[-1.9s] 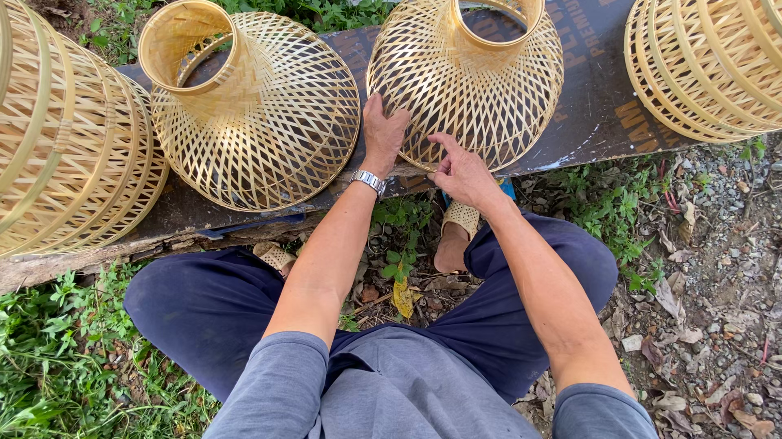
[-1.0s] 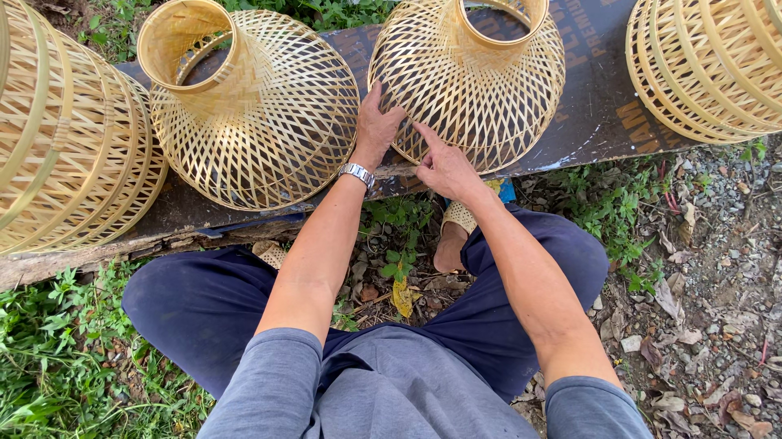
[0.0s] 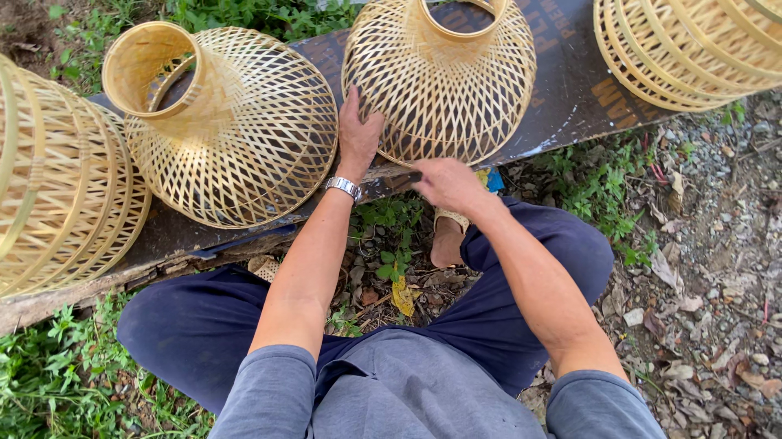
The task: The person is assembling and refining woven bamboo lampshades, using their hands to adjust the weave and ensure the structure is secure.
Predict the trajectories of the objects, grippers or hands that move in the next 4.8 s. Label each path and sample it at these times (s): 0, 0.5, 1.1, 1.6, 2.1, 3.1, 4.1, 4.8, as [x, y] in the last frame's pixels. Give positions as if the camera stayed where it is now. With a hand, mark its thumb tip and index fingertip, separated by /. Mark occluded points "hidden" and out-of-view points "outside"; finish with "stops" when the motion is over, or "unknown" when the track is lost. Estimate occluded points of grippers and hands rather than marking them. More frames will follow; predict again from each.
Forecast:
left hand: [377, 113]/[350, 85] [373, 110]/[348, 87] [374, 108]/[344, 85] [374, 112]/[348, 88] [361, 101]/[353, 80] [359, 108]/[349, 90] [389, 130]/[350, 102] [387, 120]/[350, 97]
right hand: [416, 185]/[413, 167] [429, 172]/[424, 137] [421, 173]/[415, 139] [412, 176]/[407, 136] [399, 185]/[398, 138] [375, 172]/[380, 122] [461, 162]/[458, 149] [478, 151]/[482, 125]

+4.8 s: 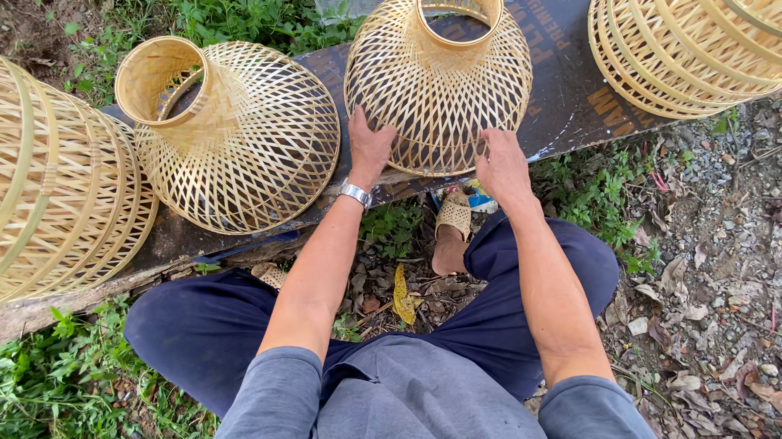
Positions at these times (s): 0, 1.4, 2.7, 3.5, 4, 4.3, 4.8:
woven bamboo lampshade: [439, 80] [440, 82] [440, 82] [440, 84] [441, 66] [450, 90] [441, 102]
left hand: [390, 127]/[354, 104] [447, 55]/[461, 20] [417, 147]/[418, 143] [467, 67]/[458, 51] [419, 36]/[423, 26] [418, 56]/[429, 50] [366, 187]/[377, 153]
right hand: [480, 156]/[484, 131] [451, 155]/[450, 145] [455, 154]/[451, 150] [536, 133]/[554, 120] [537, 142]/[557, 126] [549, 132]/[572, 118] [552, 109]/[574, 93]

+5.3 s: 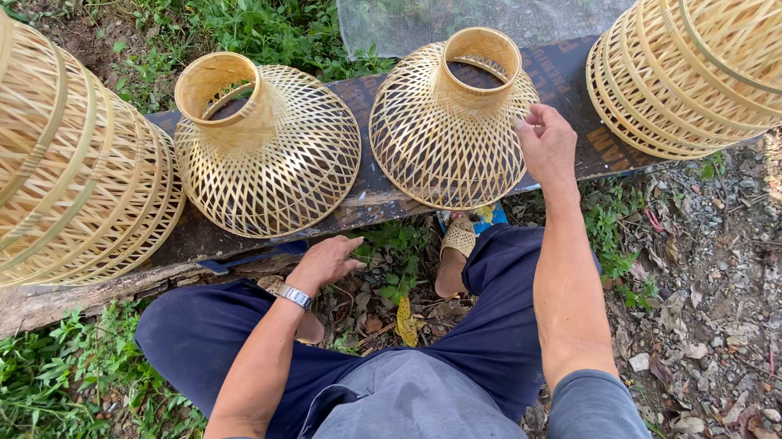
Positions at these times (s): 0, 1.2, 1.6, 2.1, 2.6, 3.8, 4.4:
woven bamboo lampshade: [455, 122] [455, 122] [452, 111] [452, 100] [450, 100] [456, 109] [455, 114]
left hand: [361, 268]/[359, 239] [386, 168]/[387, 154] [416, 27]/[419, 17] outside outside/[449, 2] [425, 46]/[433, 39] [358, 129]/[356, 111]
right hand: [517, 120]/[530, 107] [514, 52]/[509, 56] [552, 29]/[521, 29] [534, 12]/[488, 32] [521, 7]/[483, 19] [544, 30]/[513, 38] [576, 55]/[585, 52]

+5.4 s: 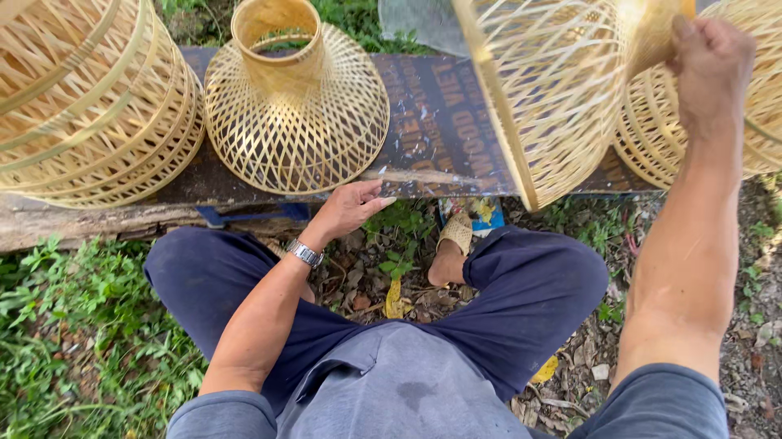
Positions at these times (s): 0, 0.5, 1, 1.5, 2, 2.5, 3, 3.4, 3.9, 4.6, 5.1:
woven bamboo lampshade: [568, 79] [560, 85] [542, 72] [336, 50] [268, 106] [267, 113] [286, 107] [286, 107] [286, 107] [320, 132] [315, 81]
left hand: [388, 202]/[380, 181] [386, 172]/[391, 162] [395, 165]/[402, 154] [316, 191]/[323, 183] [236, 200]/[244, 192] [244, 195]/[246, 188] [274, 200]/[268, 201] [415, 270]/[406, 268] [429, 348]/[409, 345] [436, 344]/[419, 345] [435, 339]/[420, 340]
right hand: [675, 26]/[665, 47] [613, 76]/[596, 82] [572, 65]/[562, 73] outside [246, 50]/[256, 44] [249, 71]/[259, 62] [362, 140]/[372, 116] [412, 227]/[419, 207] [355, 149]/[348, 82] [336, 143]/[327, 81] [323, 110]/[319, 51]

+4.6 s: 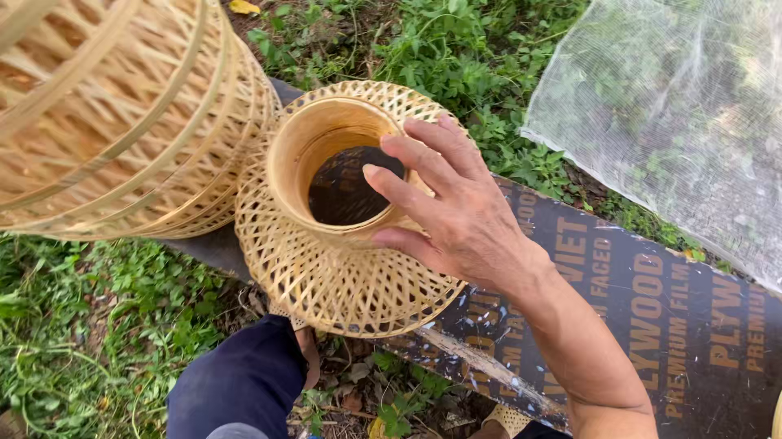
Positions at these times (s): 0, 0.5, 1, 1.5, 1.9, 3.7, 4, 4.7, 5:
woven bamboo lampshade: [352, 210] [338, 184] [271, 148] stops
woven bamboo lampshade: hidden hidden hidden outside outside hidden hidden [515, 201] [514, 188]
left hand: [453, 396]/[434, 391] [453, 391]/[435, 386] [453, 378]/[438, 374] [451, 343]/[438, 346] [453, 338]/[440, 341] [443, 307]/[432, 288] [461, 300]/[452, 281] [440, 292]/[429, 269] [434, 257]/[413, 228]
right hand: [375, 245]/[371, 178] [360, 198]/[361, 131] [502, 177]/[509, 140] [527, 143]/[542, 132] [501, 194]/[509, 177] unknown

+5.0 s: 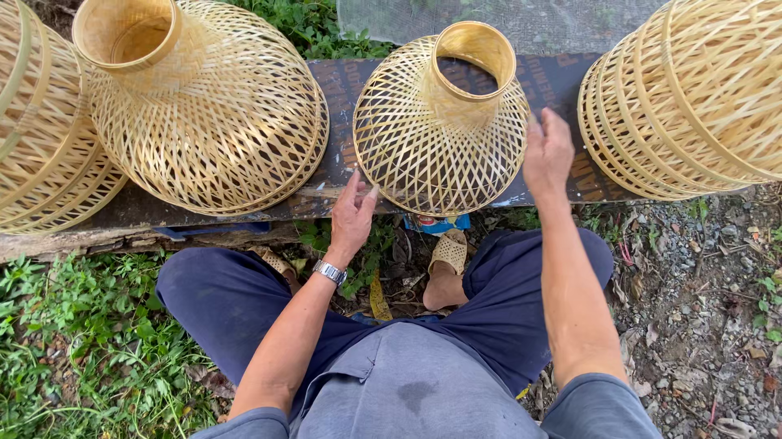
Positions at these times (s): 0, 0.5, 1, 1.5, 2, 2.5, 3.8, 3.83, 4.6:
woven bamboo lampshade: [442, 122] [446, 121] [444, 108] [429, 105] [424, 102] [424, 102] [420, 101] stops
left hand: [375, 193]/[357, 171] [407, 103]/[391, 79] [441, 50]/[426, 20] [439, 83]/[428, 80] [443, 79]/[436, 65] [446, 75]/[440, 61] [386, 150]/[361, 109] stops
right hand: [533, 118]/[544, 109] [526, 92]/[529, 87] [503, 49]/[514, 62] [516, 48]/[515, 45] [451, 175]/[458, 154] [449, 175]/[452, 158] [514, 130]/[504, 106] [514, 128]/[505, 105] [430, 186]/[427, 163]

